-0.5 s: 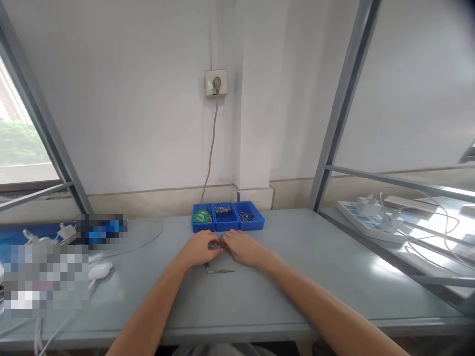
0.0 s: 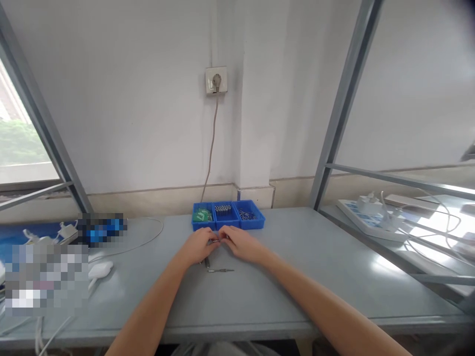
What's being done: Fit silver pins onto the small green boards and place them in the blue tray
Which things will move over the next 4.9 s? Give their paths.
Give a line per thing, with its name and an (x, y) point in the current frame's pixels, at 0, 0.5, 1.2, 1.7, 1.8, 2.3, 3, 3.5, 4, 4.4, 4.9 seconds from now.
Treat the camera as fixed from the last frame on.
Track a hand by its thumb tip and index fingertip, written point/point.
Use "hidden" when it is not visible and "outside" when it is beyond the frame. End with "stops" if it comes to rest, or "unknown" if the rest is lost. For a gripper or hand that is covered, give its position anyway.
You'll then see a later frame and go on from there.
thin silver pin: hidden hidden (220, 235) (221, 237) (221, 236) (221, 234) (219, 235) (226, 224) (237, 218) (244, 214) hidden
silver metal bit: (217, 240) (220, 236) (230, 221) (247, 216) hidden hidden hidden hidden hidden hidden hidden
left hand: (219, 243)/(220, 246) (218, 238)/(217, 242) (218, 239)/(217, 244) (218, 239)/(217, 245) (218, 240)/(217, 246) (219, 240)/(217, 244) (217, 241)/(212, 242) (218, 240)/(213, 242) (216, 240)/(215, 242) (216, 241)/(215, 242) (204, 225)/(202, 229)
right hand: (225, 240)/(219, 240) (223, 233)/(223, 238) (233, 220)/(234, 220) (250, 206)/(254, 214) (253, 205)/(252, 212) (221, 229)/(232, 242) (222, 232)/(224, 239) (230, 222)/(230, 221) (251, 205)/(255, 212) (245, 209)/(246, 216) (213, 261)/(207, 253)

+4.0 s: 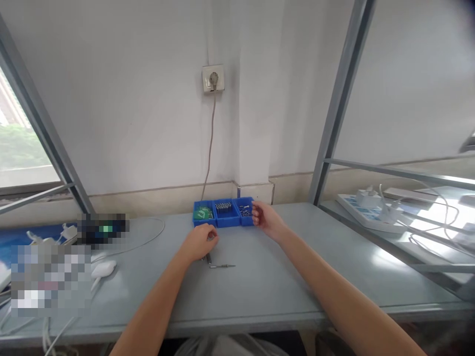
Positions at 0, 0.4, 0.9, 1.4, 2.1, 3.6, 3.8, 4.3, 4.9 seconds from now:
short silver metal bit: hidden hidden hidden hidden (219, 243) (221, 229) (229, 215) (229, 206) hidden
left hand: (218, 238)/(216, 240) (218, 239)/(217, 240) (205, 223)/(203, 228) (208, 226)/(206, 231) (211, 232)/(211, 234) (220, 235)/(219, 234) stops
right hand: (251, 202)/(255, 210) (245, 206)/(246, 213) (215, 258)/(208, 250) (214, 254)/(208, 252) (220, 245)/(219, 244) (221, 233)/(220, 230) (229, 216)/(228, 214) (230, 210)/(229, 208) (233, 210)/(231, 211)

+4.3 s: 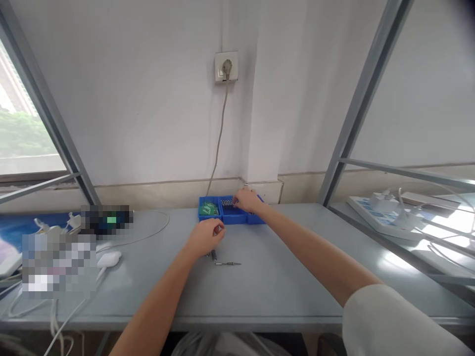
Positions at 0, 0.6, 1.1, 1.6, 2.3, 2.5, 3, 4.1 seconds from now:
long silver pin: (233, 263) (233, 263) (233, 263) (233, 263) (233, 263) (233, 263) (233, 263) (230, 239)
right hand: (236, 206)/(235, 204) (238, 206)/(236, 207) (238, 204)/(237, 203) (239, 204)/(237, 199) (238, 203)/(236, 202) (238, 204)/(236, 203) (238, 203)/(236, 202) (237, 247)/(235, 246)

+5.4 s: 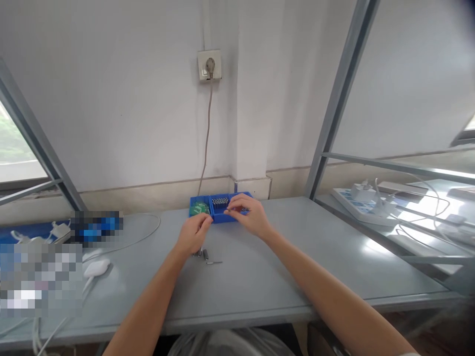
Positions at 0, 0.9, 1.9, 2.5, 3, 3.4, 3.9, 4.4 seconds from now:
long silver pin: (226, 213) (241, 207) hidden hidden hidden hidden hidden hidden
thin silver pin: (214, 263) (214, 263) (214, 263) (216, 240) (217, 222) (215, 223) (214, 217) (211, 216)
left hand: (209, 217)/(212, 223) (214, 221)/(213, 228) (212, 220)/(211, 225) (211, 220)/(210, 226) (213, 220)/(216, 226) (219, 229)/(218, 232) (214, 222)/(214, 227) (214, 220)/(211, 232)
right hand: (225, 210)/(226, 211) (243, 206)/(245, 206) (227, 218)/(225, 219) (218, 260)/(209, 266) (226, 225)/(219, 226) (216, 223)/(217, 221) (218, 220)/(216, 217) (218, 221)/(211, 219)

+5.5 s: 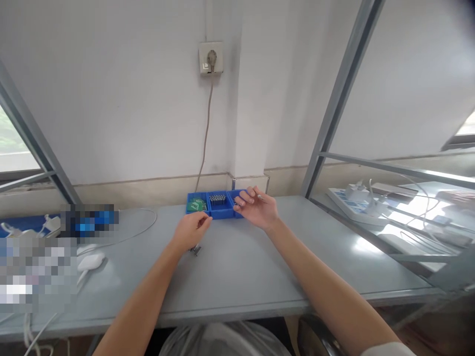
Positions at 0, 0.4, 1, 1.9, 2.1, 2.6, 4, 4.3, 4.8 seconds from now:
short silver metal bit: hidden hidden hidden (213, 230) (213, 230) (216, 230) (228, 198) (233, 192) (224, 196)
left hand: (210, 218)/(208, 227) (210, 218)/(207, 226) (198, 209)/(198, 215) (207, 231)/(208, 228) (211, 234)/(210, 230) (216, 237)/(207, 231) (213, 237)/(208, 234) stops
right hand: (252, 186)/(253, 199) (248, 192)/(255, 200) (202, 259)/(187, 251) (212, 236)/(206, 226) (211, 239)/(208, 229) (219, 236)/(214, 230) (232, 199)/(230, 194) (237, 192)/(236, 188) (226, 200)/(224, 199)

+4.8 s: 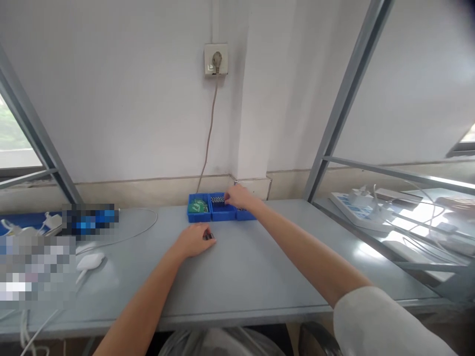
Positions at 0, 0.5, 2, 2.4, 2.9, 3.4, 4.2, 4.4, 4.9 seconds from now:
short silver metal bit: (208, 236) (208, 236) (208, 236) (208, 236) (208, 236) (211, 237) (212, 230) (211, 222) (210, 215)
left hand: (214, 240)/(210, 237) (214, 241)/(210, 237) (214, 241)/(210, 238) (214, 241)/(210, 237) (214, 242)/(210, 238) (213, 243)/(212, 240) (210, 240)/(211, 238) (211, 238)/(212, 235) (208, 217)/(212, 223)

